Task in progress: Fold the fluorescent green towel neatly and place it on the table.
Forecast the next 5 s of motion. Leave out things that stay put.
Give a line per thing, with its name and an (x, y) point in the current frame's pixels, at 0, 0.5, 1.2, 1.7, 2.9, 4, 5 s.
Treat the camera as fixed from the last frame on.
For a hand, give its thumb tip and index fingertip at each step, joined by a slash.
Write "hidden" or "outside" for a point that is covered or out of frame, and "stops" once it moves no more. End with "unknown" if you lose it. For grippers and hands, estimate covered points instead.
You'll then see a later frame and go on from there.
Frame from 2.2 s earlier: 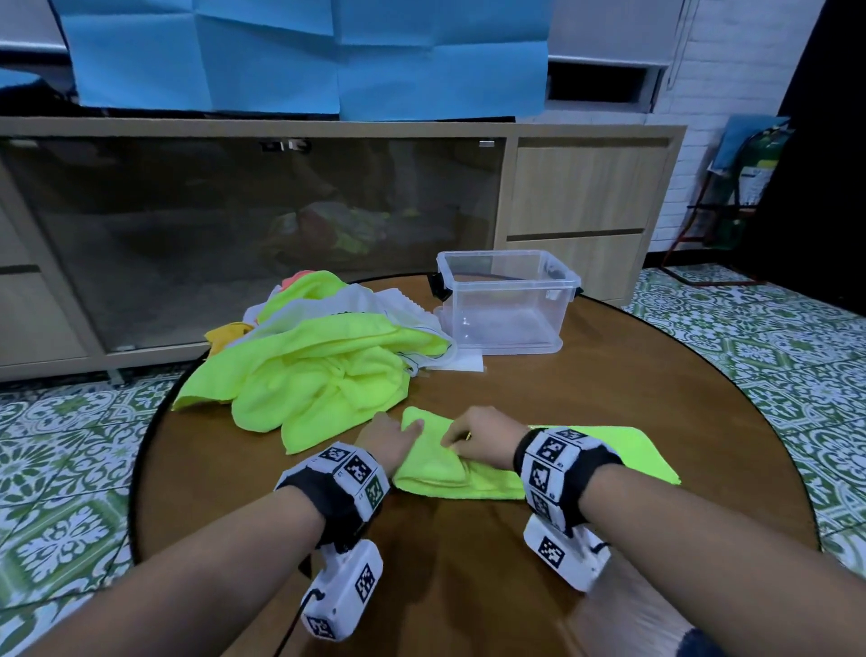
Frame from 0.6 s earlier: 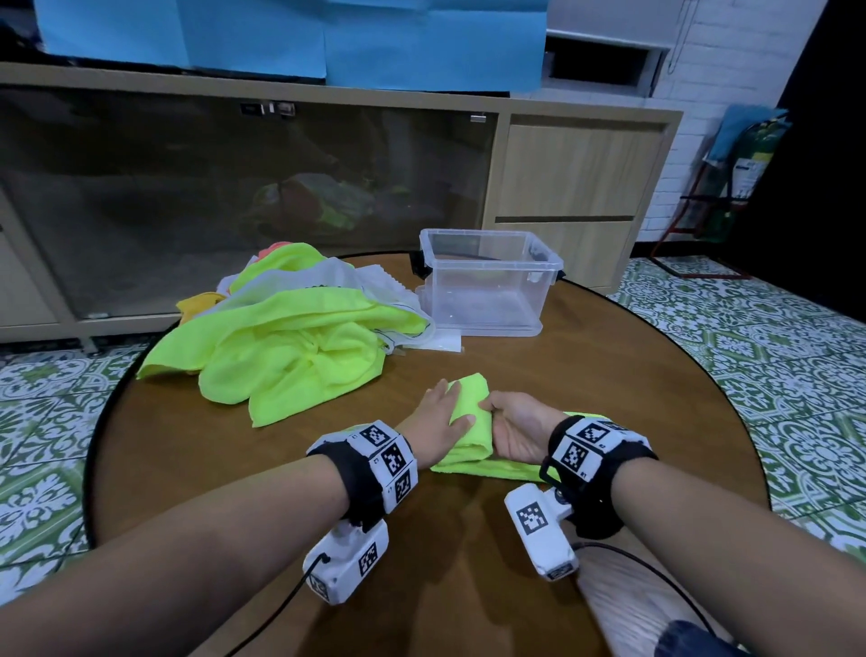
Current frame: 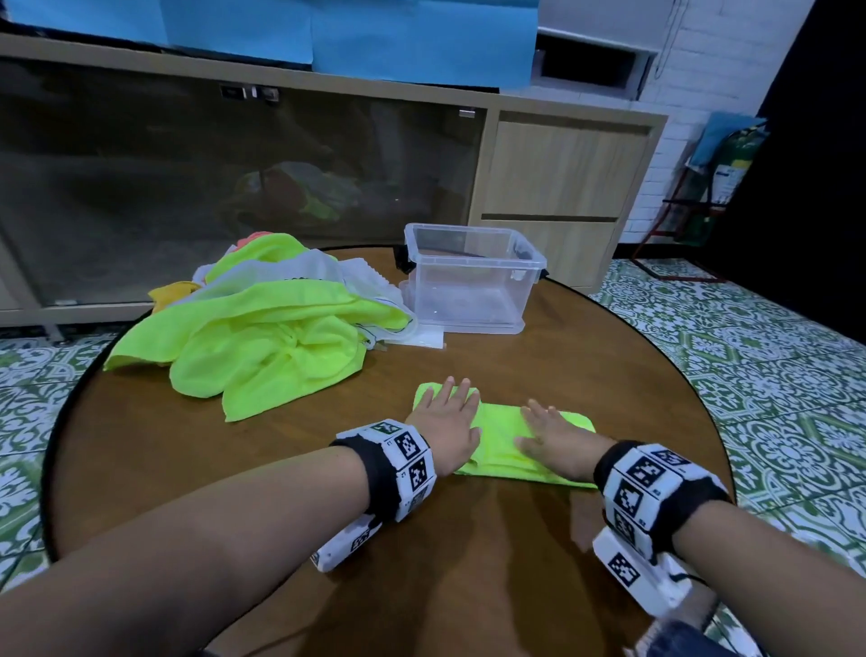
fluorescent green towel: (501, 436) (505, 438) (453, 427) (429, 405) (430, 406) (396, 406) (424, 401)
left hand: (477, 425)/(473, 386) (475, 432)/(462, 393) (418, 425)/(413, 379) (399, 387)/(389, 360) (390, 398)/(381, 363) (363, 371)/(340, 396) (410, 382)/(404, 362)
right hand: (515, 438)/(523, 408) (527, 453)/(544, 415) (473, 444)/(492, 406) (440, 398)/(464, 376) (460, 401)/(475, 369) (401, 391)/(382, 400) (431, 385)/(439, 373)

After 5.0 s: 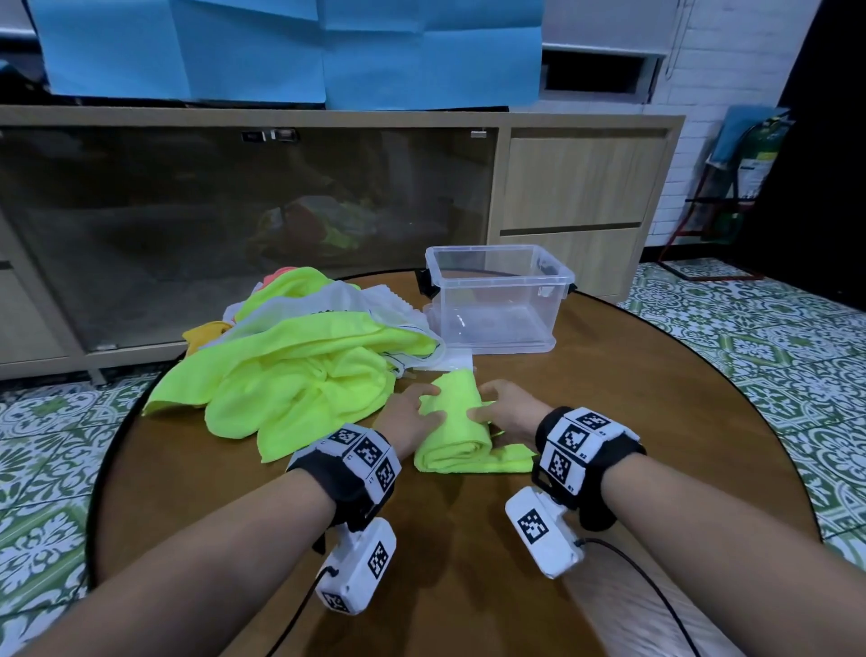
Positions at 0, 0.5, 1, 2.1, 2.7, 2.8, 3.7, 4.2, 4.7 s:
fluorescent green towel: (460, 431) (490, 431) (494, 434) (454, 441) (461, 372) (461, 372) (484, 429) (488, 442) (470, 442)
left hand: (444, 412)/(437, 390) (472, 415)/(478, 381) (496, 422)/(483, 390) (452, 405)/(431, 416) (452, 339)/(459, 360) (456, 340)/(456, 364) (459, 399)/(442, 418) (483, 421)/(452, 395) (427, 403)/(429, 395)
right hand: (467, 414)/(473, 400) (514, 396)/(513, 406) (503, 433)/(520, 430) (467, 494)/(457, 406) (464, 356)/(462, 359) (475, 344)/(483, 348) (493, 397)/(501, 407) (483, 419)/(493, 393) (455, 412)/(459, 375)

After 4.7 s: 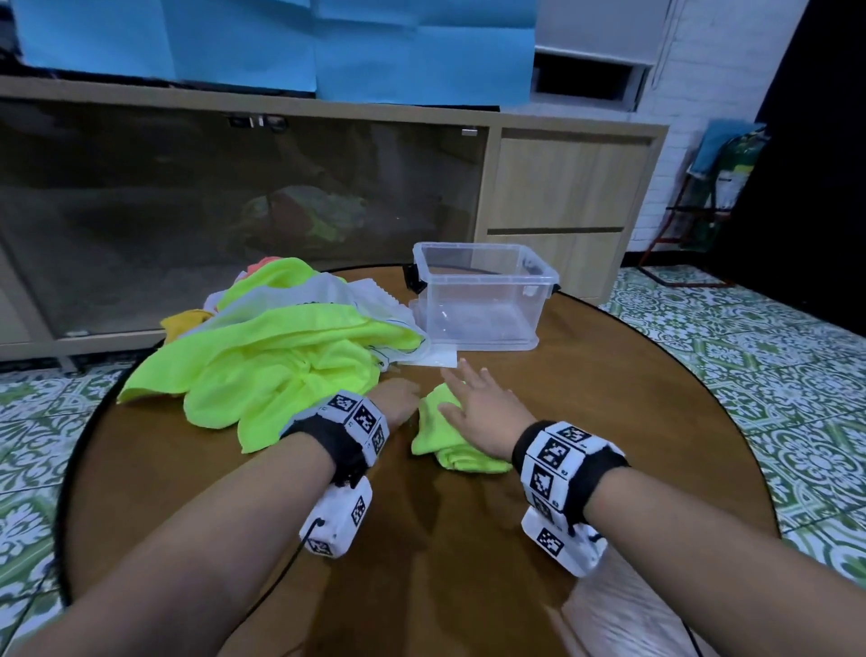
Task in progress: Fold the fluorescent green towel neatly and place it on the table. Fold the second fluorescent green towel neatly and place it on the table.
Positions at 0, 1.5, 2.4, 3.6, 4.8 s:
fluorescent green towel: (453, 433) (534, 363) stops
fluorescent green towel: (268, 332) (270, 339) (314, 375) (403, 339) (525, 340)
pale grey-white cloth: (311, 293) (311, 293) (311, 293) (321, 320) (274, 307)
left hand: (411, 397)/(413, 389) (321, 348)/(328, 345) (374, 359)/(373, 356) (319, 359)/(325, 367) (259, 309)/(228, 283)
right hand: (439, 406)/(443, 370) (514, 402)/(502, 379) (390, 384)/(393, 341) (434, 323)/(424, 315) (594, 202)/(576, 249)

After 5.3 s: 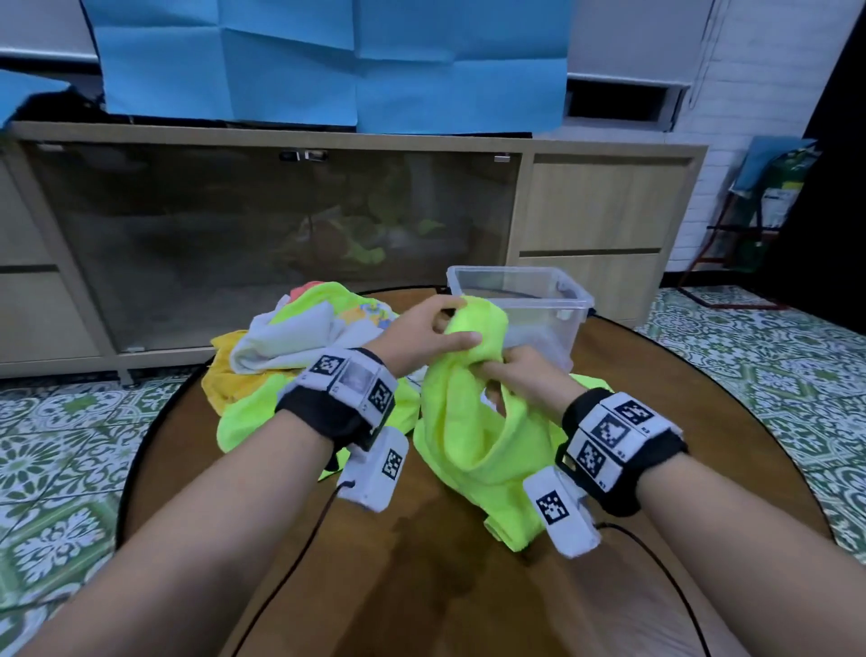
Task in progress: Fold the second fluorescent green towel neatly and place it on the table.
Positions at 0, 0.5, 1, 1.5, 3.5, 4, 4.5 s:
fluorescent green towel: (480, 433) (446, 408) (459, 383) (571, 199) (471, 486) (450, 494) (461, 556)
left hand: (475, 332)/(466, 301) (298, 368)/(298, 349) (343, 309)/(352, 302) outside (377, 403)/(370, 402) (336, 406)/(329, 425) (313, 415)/(308, 419)
right hand: (474, 370)/(487, 390) (586, 352)/(569, 344) (604, 290)/(607, 306) outside (570, 402)/(557, 399) (416, 481)/(420, 442) (435, 532)/(422, 493)

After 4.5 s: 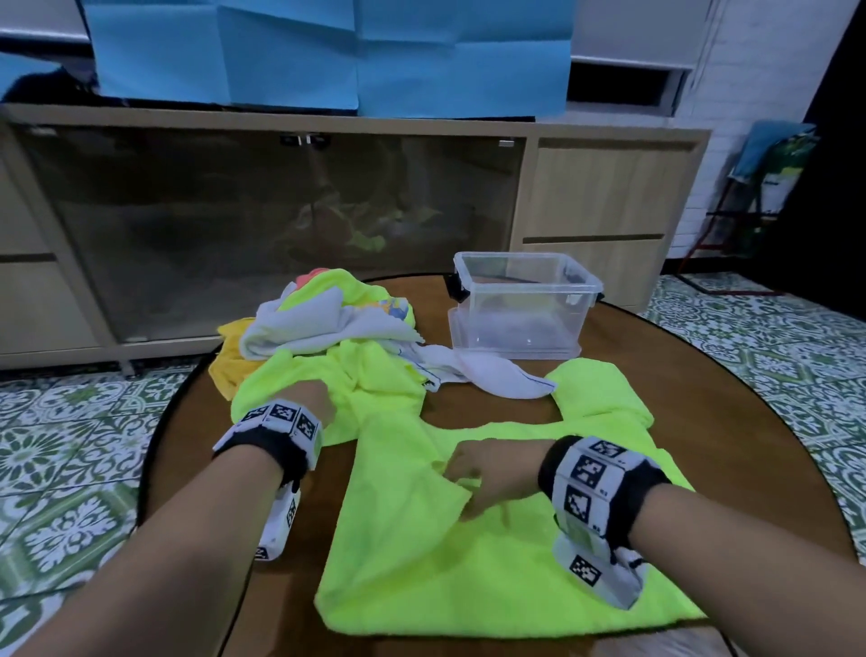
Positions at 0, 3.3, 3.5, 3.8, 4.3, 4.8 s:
fluorescent green towel: (480, 535) (494, 521) (489, 523) (493, 517) (490, 499) (481, 503)
left hand: (327, 401)/(324, 403) (331, 442)/(323, 423) (328, 433)/(321, 422) (342, 460)/(339, 443) (325, 440)/(323, 431) (323, 431)/(322, 426)
right hand: (455, 511)/(439, 474) (614, 429)/(614, 424) (623, 414)/(612, 404) (638, 455)/(627, 444) (649, 403)/(642, 401) (643, 405)/(627, 405)

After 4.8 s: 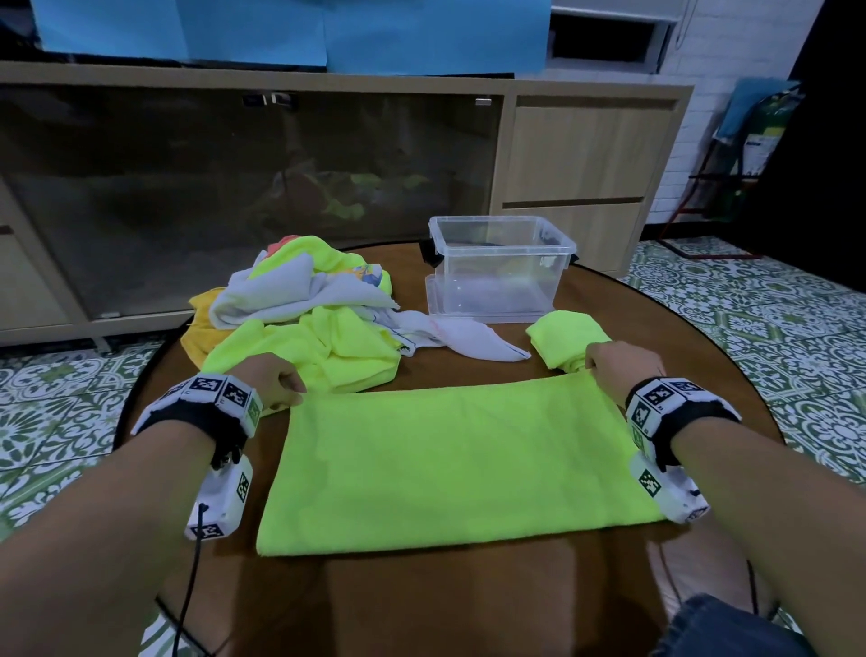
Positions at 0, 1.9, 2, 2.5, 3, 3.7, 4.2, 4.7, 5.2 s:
fluorescent green towel: (453, 461) (456, 460) (458, 463) (465, 470) (468, 468) (466, 469) (466, 462) (427, 458) (453, 452)
left hand: (297, 397)/(296, 393) (325, 377)/(336, 379) (365, 374)/(373, 380) (424, 388)/(416, 384) (428, 390)/(424, 385) (415, 388)/(433, 370) (460, 442)/(443, 401) (341, 440)/(324, 398) (445, 466)/(426, 414)
right hand: (610, 363)/(595, 364) (539, 360)/(532, 361) (502, 383)/(492, 379) unknown

